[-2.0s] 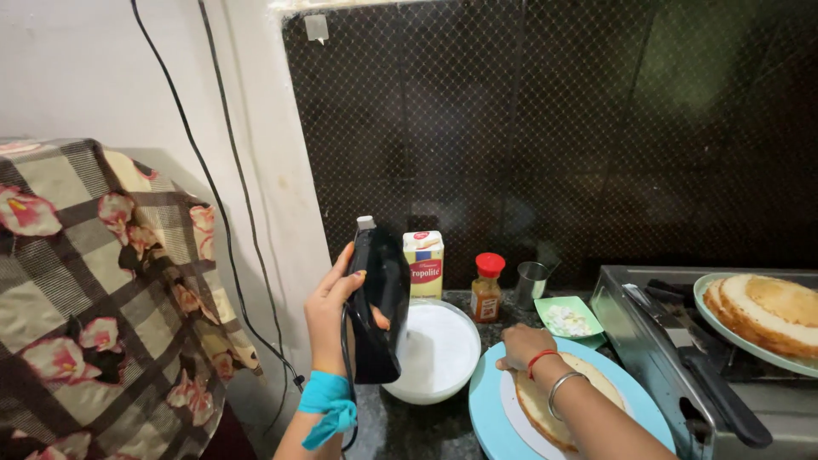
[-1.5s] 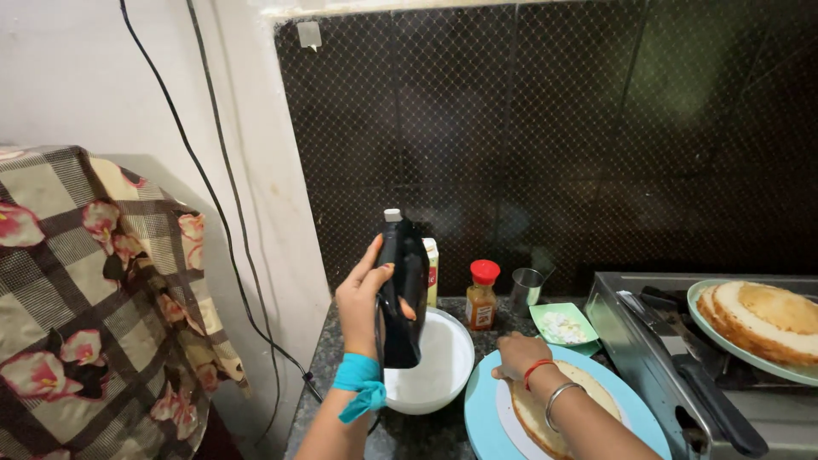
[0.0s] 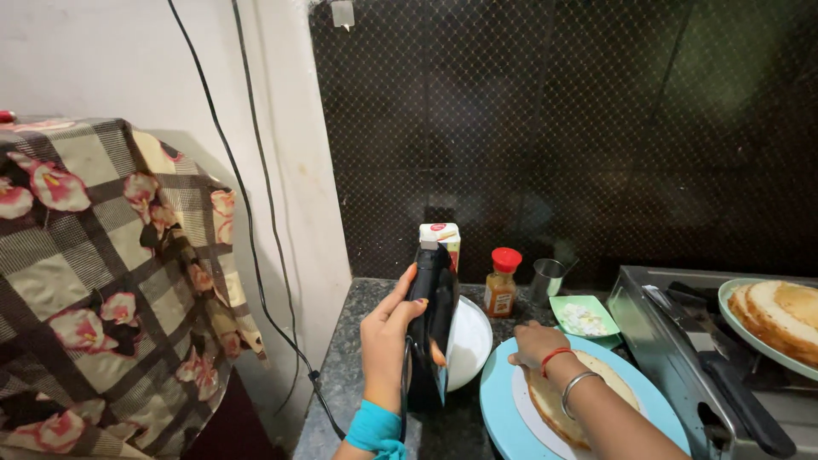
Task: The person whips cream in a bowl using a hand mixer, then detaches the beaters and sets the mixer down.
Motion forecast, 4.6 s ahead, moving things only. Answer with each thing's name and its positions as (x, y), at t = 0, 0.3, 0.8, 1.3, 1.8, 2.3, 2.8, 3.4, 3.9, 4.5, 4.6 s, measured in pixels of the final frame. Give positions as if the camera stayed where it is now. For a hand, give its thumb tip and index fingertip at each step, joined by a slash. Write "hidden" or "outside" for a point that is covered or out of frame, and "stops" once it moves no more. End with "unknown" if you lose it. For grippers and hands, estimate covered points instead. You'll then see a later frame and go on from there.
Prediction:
black electric hand mixer: (431, 322) (432, 316) (436, 304) (434, 314) (435, 318) (458, 315) (453, 302) (437, 294) (470, 297) (431, 284) (436, 289)
left hand: (416, 304)/(418, 265) (420, 289)/(420, 255) (429, 273)/(431, 242) (428, 290)/(431, 256) (434, 284)/(427, 257) (408, 278)/(417, 269) (370, 330)/(370, 315) (370, 331)/(362, 310) stops
right hand: (513, 361)/(523, 344) (512, 360)/(522, 343) (510, 360)/(521, 342) (508, 359)/(516, 337) (467, 251)/(458, 276) (425, 250)/(432, 283) (431, 259)/(445, 278) (415, 253)/(431, 270) (434, 257)/(460, 275) (407, 242)/(420, 253) (410, 247)/(424, 260)

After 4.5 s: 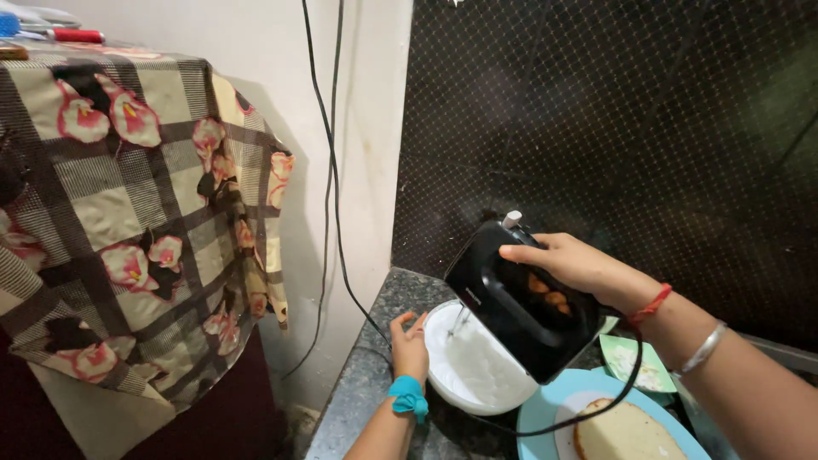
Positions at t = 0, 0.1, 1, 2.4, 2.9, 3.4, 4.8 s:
black electric hand mixer: (521, 302) (527, 309) (539, 322) (544, 326) (553, 340) (536, 319) (549, 337)
left hand: (418, 331)/(413, 316) (418, 329)/(412, 312) (472, 403)/(431, 311) (478, 404)/(439, 305) (479, 407)/(451, 299) stops
right hand: (507, 251)/(509, 264) (511, 257)/(514, 273) (523, 266)/(534, 249) (536, 269)/(545, 264) (540, 277)/(553, 268) (525, 263)/(537, 257) (538, 281)/(553, 273)

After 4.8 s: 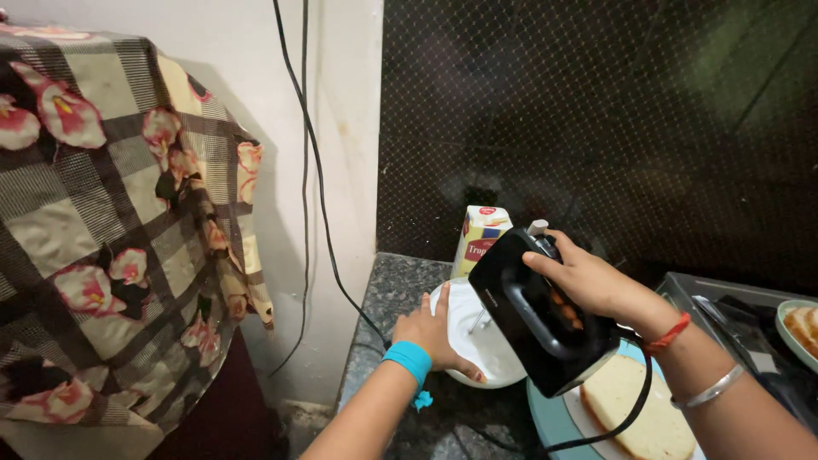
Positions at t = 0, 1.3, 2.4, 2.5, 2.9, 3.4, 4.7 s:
black electric hand mixer: (543, 310) (580, 313) (528, 275) (526, 282) (569, 314) (575, 288) (586, 328)
left hand: (477, 385)/(439, 280) (472, 384)/(435, 279) (457, 376)/(434, 269) stops
right hand: (529, 256)/(541, 245) (550, 251)/(557, 235) (509, 216)/(508, 206) (506, 224)/(501, 211) (543, 253)/(542, 231) (556, 238)/(568, 219) (565, 285)/(591, 311)

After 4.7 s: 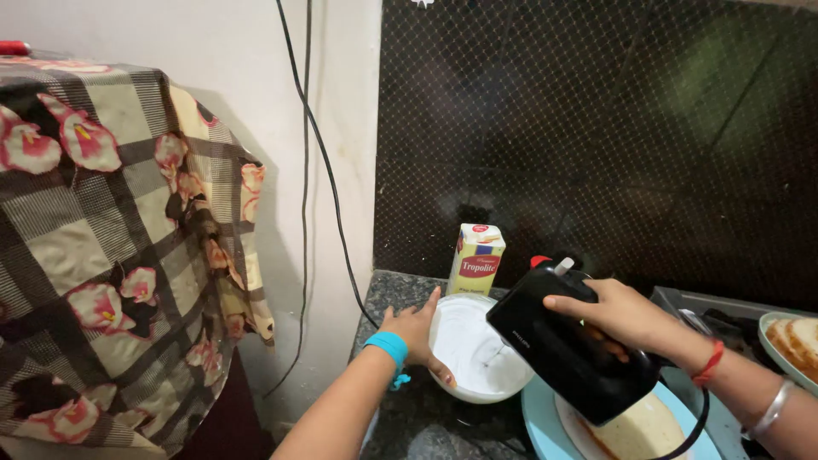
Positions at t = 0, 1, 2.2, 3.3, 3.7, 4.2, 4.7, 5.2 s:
black electric hand mixer: (571, 340) (542, 328) (554, 335) (570, 342) (575, 316) (540, 288) (521, 303) (575, 319)
right hand: (550, 299)/(576, 323) (523, 283)/(548, 310) (534, 288)/(567, 316) (542, 295)/(566, 315) (550, 262)/(583, 292) (520, 238)/(547, 263) (491, 255)/(506, 276) (538, 273)/(576, 295)

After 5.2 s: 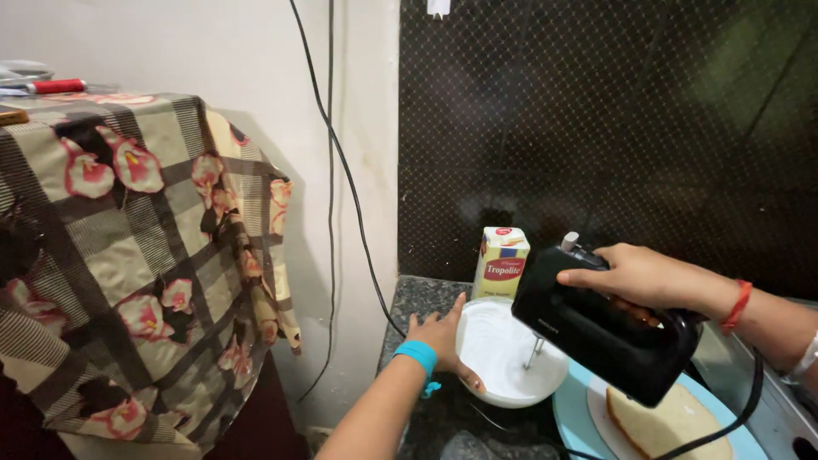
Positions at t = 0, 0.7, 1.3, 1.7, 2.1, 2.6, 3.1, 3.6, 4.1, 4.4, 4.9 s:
black electric hand mixer: (605, 323) (565, 289) (596, 325) (601, 330) (582, 322) (564, 313) (590, 330) (600, 338) (575, 321) (567, 316) (576, 327)
right hand: (564, 277)/(605, 299) (538, 249)/(565, 253) (566, 275)/(588, 300) (571, 286)/(603, 308) (552, 273)/(585, 300) (532, 266)/(561, 293) (560, 281)/(588, 306) (571, 289)/(596, 315) (545, 276)/(568, 297) (539, 269)/(573, 298) (548, 281)/(563, 298)

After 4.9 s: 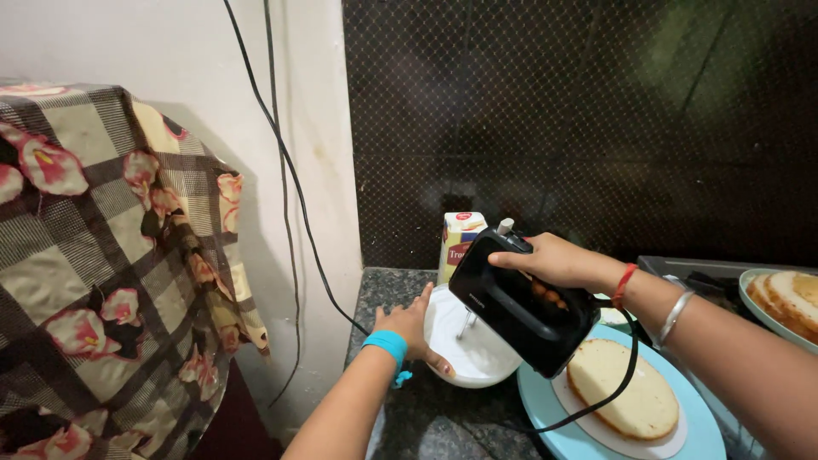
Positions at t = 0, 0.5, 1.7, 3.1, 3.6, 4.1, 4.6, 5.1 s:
black electric hand mixer: (523, 302) (540, 312) (496, 303) (511, 284) (520, 306) (508, 326) (472, 315) (502, 292)
left hand: (446, 378)/(426, 279) (451, 365)/(425, 275) (500, 289)/(492, 242) (505, 265)/(499, 219) (514, 287)/(508, 238) (500, 308)/(491, 253) (464, 293)/(456, 246) (499, 254)/(496, 222)
right hand: (493, 260)/(511, 274) (510, 264)/(523, 282) (550, 239)/(547, 227) (575, 265)/(565, 272) (586, 266)/(568, 272) (582, 265)/(565, 273) (556, 238)/(539, 238) (503, 213)/(487, 239)

